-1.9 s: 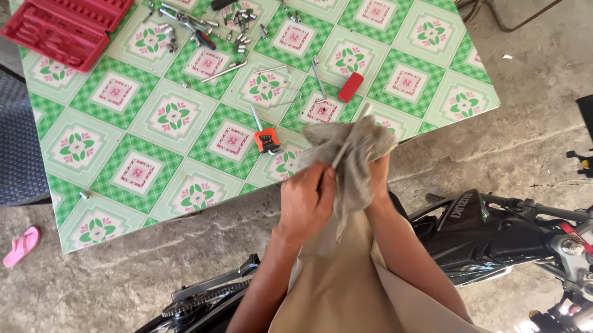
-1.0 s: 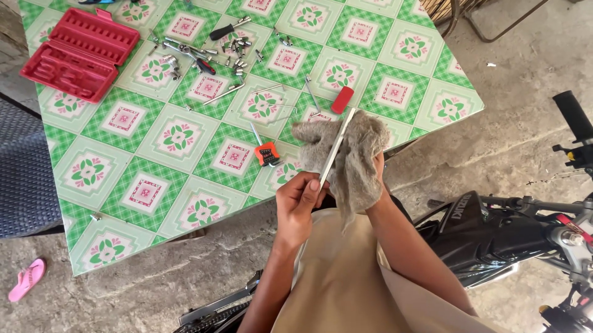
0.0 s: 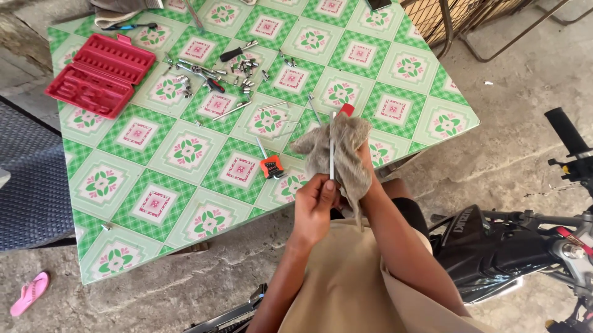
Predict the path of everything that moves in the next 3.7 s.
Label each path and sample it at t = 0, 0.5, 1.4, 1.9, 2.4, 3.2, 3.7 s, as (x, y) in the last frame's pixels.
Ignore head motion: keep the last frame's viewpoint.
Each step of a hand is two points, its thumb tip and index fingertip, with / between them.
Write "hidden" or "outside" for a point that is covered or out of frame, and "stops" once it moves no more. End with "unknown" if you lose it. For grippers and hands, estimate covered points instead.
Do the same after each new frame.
gray-brown cleaning rag: (343, 153) (337, 153) (341, 173) (351, 157) (351, 164) (344, 165) (352, 162)
large silver hex key: (332, 153) (331, 148) (335, 148) (318, 173) (327, 159) hidden hidden
left hand: (330, 181)/(337, 188) (327, 180)/(325, 182) (321, 176)/(317, 175) (320, 177)/(317, 172) (301, 174)/(301, 169) (308, 172)/(304, 168) (321, 173)/(317, 165)
right hand: (337, 143)/(341, 120) (341, 133)/(333, 127) (354, 148)/(340, 145) (358, 143)/(344, 134) (325, 162)/(333, 135) (319, 159)/(324, 140) (324, 149)/(318, 143)

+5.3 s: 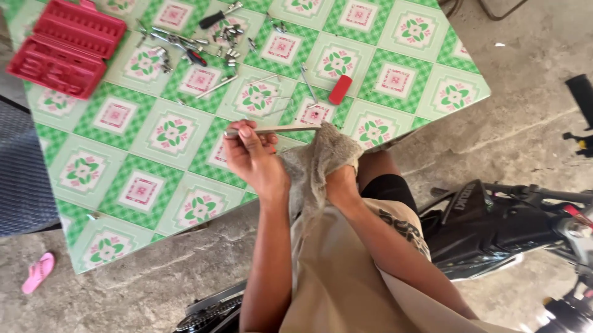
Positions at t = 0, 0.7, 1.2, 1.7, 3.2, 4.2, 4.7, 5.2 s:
gray-brown cleaning rag: (320, 162) (304, 170) (336, 148) (292, 183) (309, 181) (336, 144) (354, 124) (349, 111)
large silver hex key: (273, 130) (274, 129) (303, 149) (270, 141) (255, 136) (333, 118) (345, 146) (330, 139)
left hand: (242, 125)/(247, 124) (300, 91)/(293, 91) (289, 144)/(290, 147) (275, 101)/(281, 120) (255, 126)/(264, 124) (319, 158)/(311, 147) (338, 165)/(334, 151) (320, 168)/(317, 149)
right hand: (318, 159)/(322, 135) (314, 153)/(315, 139) (333, 154)/(329, 134) (297, 199)/(285, 176) (304, 191)/(293, 167) (350, 137)/(335, 133) (350, 127)/(356, 116) (368, 90)/(364, 92)

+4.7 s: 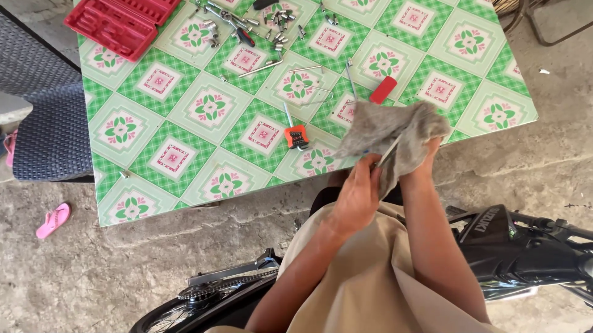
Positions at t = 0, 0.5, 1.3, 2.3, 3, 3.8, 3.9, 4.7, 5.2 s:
gray-brown cleaning rag: (398, 131) (394, 118) (413, 104) (422, 85) stops
large silver hex key: (389, 151) (373, 142) (296, 149) (288, 122) (316, 121) (301, 135) (299, 141) (291, 155) (293, 158)
orange holder with hex keys: (296, 136) (296, 136) (296, 136) (296, 136) (293, 129) (270, 124) stops
left hand: (378, 169)/(376, 154) (356, 169)/(356, 150) (286, 172)/(291, 159) (302, 144)/(307, 140) (301, 129)/(279, 128) (265, 115)/(271, 117) (257, 113)/(266, 114) (263, 115)/(263, 119) (264, 117)/(262, 121)
right hand: (390, 134)/(398, 124) (415, 101)/(409, 102) (430, 86)/(425, 78) (310, 158)/(304, 145) (325, 152)/(327, 149) (323, 165)/(322, 157) (322, 168)/(321, 160) (315, 177)/(313, 172) (316, 177)/(313, 170)

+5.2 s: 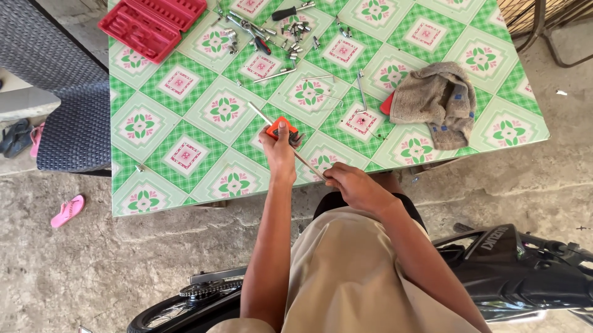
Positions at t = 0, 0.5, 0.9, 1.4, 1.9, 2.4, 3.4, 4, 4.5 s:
gray-brown cleaning rag: (435, 102) (435, 102) (435, 102) (435, 102) (435, 102) (435, 102) (435, 102) (442, 91) (434, 116)
large silver hex key: (306, 163) (315, 159) (310, 152) (316, 145) (316, 142) (290, 140) (295, 134) stops
orange holder with hex keys: (284, 130) (308, 135) (304, 131) (323, 141) (325, 141) (297, 144) stops
medium silver hex key: (361, 93) (361, 93) (361, 93) (361, 93) (361, 93) (361, 93) (381, 79) (379, 75) (421, 91)
left hand: (281, 122)/(278, 126) (307, 128)/(304, 131) (305, 125)/(303, 129) (322, 135)/(320, 140) (322, 135)/(320, 139) (307, 141)/(297, 141) (375, 114)/(363, 108) (349, 98)/(347, 101) (382, 123)/(385, 129)
right hand: (328, 183)/(325, 176) (327, 174)/(325, 169) (336, 165)/(339, 154) (344, 159)/(348, 150) (344, 150)/(341, 149) (347, 156)/(346, 154) (411, 123)/(425, 107) (448, 87)/(449, 86) (415, 133)/(409, 124)

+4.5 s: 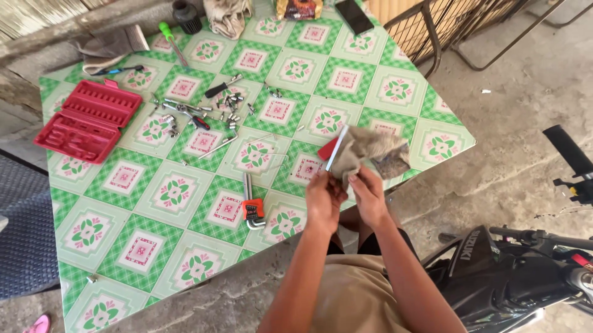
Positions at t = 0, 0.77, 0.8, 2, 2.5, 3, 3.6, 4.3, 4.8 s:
gray-brown cleaning rag: (369, 152) (368, 157) (368, 157) (363, 162) (357, 162) (356, 162) (359, 168) (363, 173) (364, 174)
medium silver hex key: (336, 149) (344, 163) (344, 163) (338, 164) (336, 172) (335, 197) (343, 175) (346, 174) (362, 207)
left hand: (323, 172)/(327, 178) (335, 187)/(331, 182) (336, 187)/(332, 181) (323, 186)/(329, 197) (320, 187)/(324, 195) (323, 195)/(326, 204) (323, 188)/(327, 199) (326, 188)/(330, 202) (349, 203)/(350, 213)
right hand: (355, 174)/(348, 166) (343, 168)/(336, 169) (343, 168)/(337, 169) (340, 175)/(332, 175) (339, 167)/(331, 167) (350, 166)/(342, 164) (340, 175)/(331, 173) (337, 182)/(327, 185) (373, 168)/(359, 163)

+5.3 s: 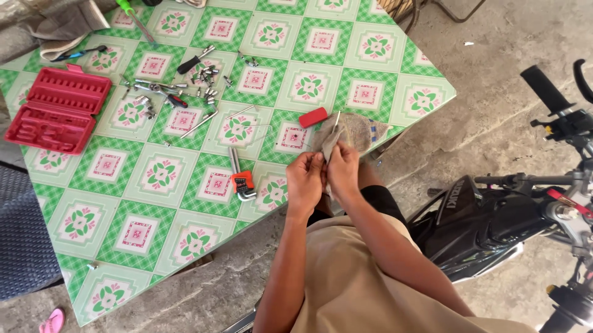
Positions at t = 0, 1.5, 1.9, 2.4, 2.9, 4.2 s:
gray-brown cleaning rag: (347, 135) (328, 127) (344, 130) (334, 133) stops
medium silver hex key: (333, 130) (309, 99) (319, 123) (315, 157) (320, 128) hidden
left hand: (321, 155)/(326, 163) (299, 108)/(302, 122) (316, 138)/(317, 150) (310, 161)/(301, 176) (313, 150)/(310, 158) (316, 151)/(310, 161)
right hand: (334, 141)/(324, 149) (314, 92)/(303, 106) (326, 120)/(317, 130) (331, 122)/(315, 123) (326, 128)/(314, 136) (330, 121)/(317, 124)

